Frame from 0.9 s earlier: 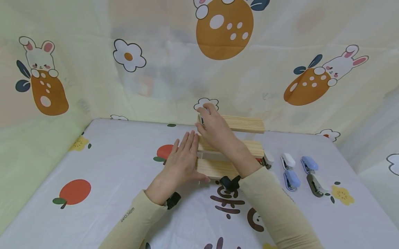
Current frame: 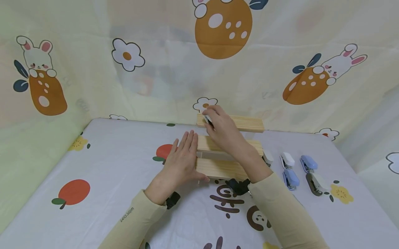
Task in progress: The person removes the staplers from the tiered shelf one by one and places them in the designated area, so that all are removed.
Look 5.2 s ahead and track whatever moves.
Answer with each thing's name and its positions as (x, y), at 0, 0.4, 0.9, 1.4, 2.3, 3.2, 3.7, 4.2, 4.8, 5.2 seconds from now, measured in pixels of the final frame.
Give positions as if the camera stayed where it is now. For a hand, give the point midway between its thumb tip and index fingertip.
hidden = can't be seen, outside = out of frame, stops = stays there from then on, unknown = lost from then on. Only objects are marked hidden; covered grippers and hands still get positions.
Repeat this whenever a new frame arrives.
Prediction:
small white stapler: (208, 121) (215, 122) (229, 123) (241, 120) (267, 124) (292, 135) (308, 144) (322, 149) (331, 158) (332, 162)
right hand: (210, 119) (216, 120) (229, 121) (241, 117) (264, 121) (289, 133) (302, 142) (317, 148) (325, 156) (326, 160)

